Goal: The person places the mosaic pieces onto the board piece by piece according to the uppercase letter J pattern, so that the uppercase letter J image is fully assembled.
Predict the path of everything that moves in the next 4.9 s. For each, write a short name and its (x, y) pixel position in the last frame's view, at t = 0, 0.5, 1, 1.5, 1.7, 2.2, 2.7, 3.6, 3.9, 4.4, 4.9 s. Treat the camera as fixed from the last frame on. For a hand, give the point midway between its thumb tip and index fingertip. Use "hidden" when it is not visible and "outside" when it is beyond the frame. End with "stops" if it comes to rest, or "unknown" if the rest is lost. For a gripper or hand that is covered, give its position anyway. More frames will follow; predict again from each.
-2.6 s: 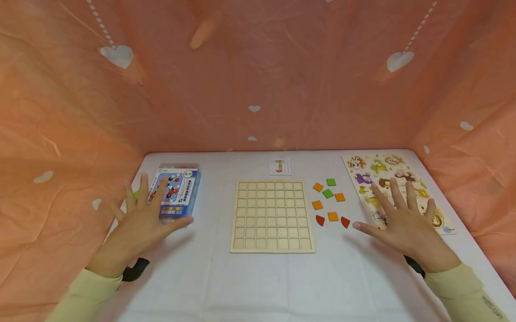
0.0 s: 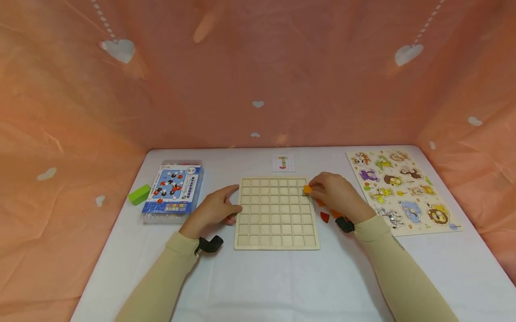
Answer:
orange square tile: (307, 190) (270, 190) (264, 190) stops
orange square tile: (336, 214) (336, 214) (336, 214) (336, 214) (336, 214) (336, 213) (336, 213) (332, 209) (312, 198) (286, 188) (284, 190)
right hand: (306, 191) (269, 191) (263, 191) (262, 191) (269, 189) (322, 206) (334, 214) (331, 211) (310, 199) (283, 189) (281, 191)

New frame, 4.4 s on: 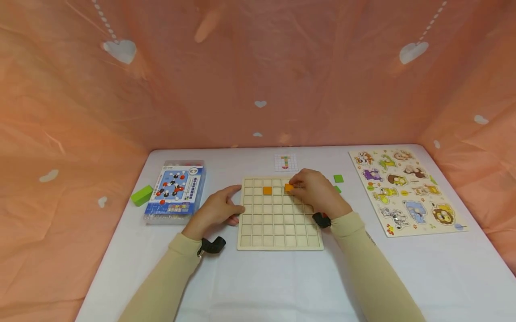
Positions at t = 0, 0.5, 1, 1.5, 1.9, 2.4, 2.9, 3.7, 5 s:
green square tile: (338, 189) (338, 189) (338, 189) (338, 189) (338, 189) (338, 189) (335, 189) (336, 189) (281, 186)
right hand: (286, 189) (284, 191) (284, 191) (284, 191) (286, 188) (327, 191) (331, 192) (335, 192) (280, 189)

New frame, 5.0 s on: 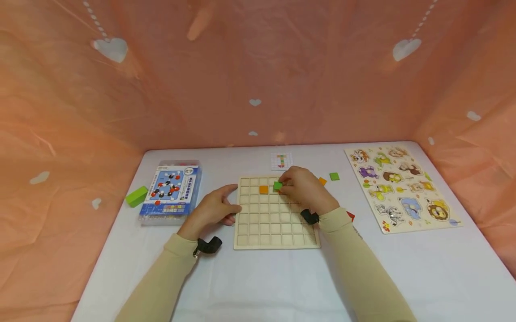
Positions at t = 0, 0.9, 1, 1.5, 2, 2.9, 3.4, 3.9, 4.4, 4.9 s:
orange square tile: (322, 181) (322, 181) (322, 181) (322, 181) (322, 181) (322, 180) (321, 182) (290, 189) (275, 196) (274, 195)
right hand: (277, 187) (271, 190) (271, 190) (271, 190) (289, 180) (320, 182) (320, 183) (290, 190) (274, 197) (273, 197)

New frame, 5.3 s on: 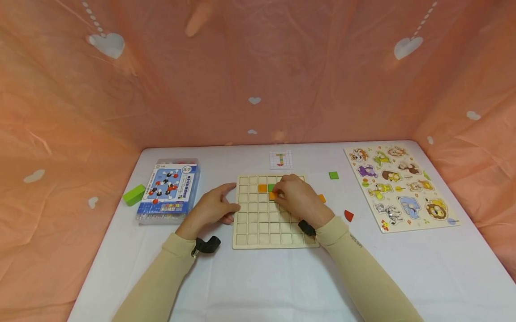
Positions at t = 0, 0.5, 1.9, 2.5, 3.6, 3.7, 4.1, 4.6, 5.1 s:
green square tile: (334, 175) (334, 175) (334, 173) (333, 176) (287, 190) (281, 194) (274, 203) stops
right hand: (272, 197) (272, 197) (328, 174) (331, 177) (284, 191) (279, 194) (270, 205) stops

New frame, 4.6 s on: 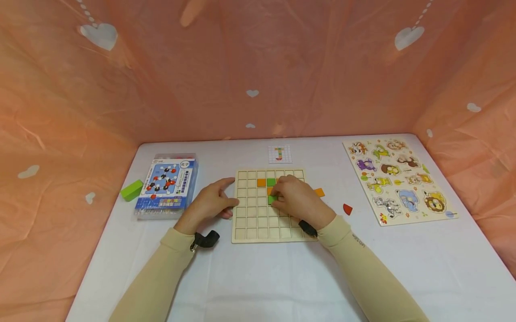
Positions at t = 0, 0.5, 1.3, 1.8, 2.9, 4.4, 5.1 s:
orange square tile: (319, 192) (319, 192) (319, 192) (319, 192) (319, 191) (273, 210) (272, 210)
right hand: (269, 202) (269, 202) (275, 197) (314, 190) (318, 193) (274, 211) (273, 212)

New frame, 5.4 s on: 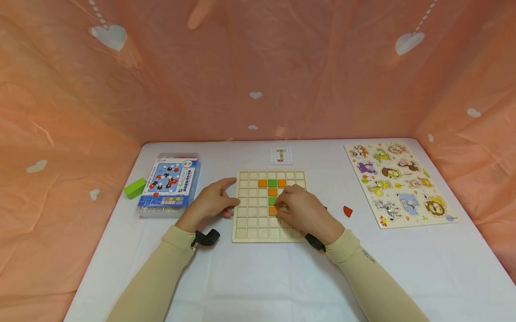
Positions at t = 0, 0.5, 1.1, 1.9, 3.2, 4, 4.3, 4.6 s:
red quarter-circle tile: (347, 211) (347, 211) (348, 211) (348, 211) (292, 211) (273, 221) stops
right hand: (275, 211) (284, 202) (327, 201) (349, 217) (288, 216) (272, 223) stops

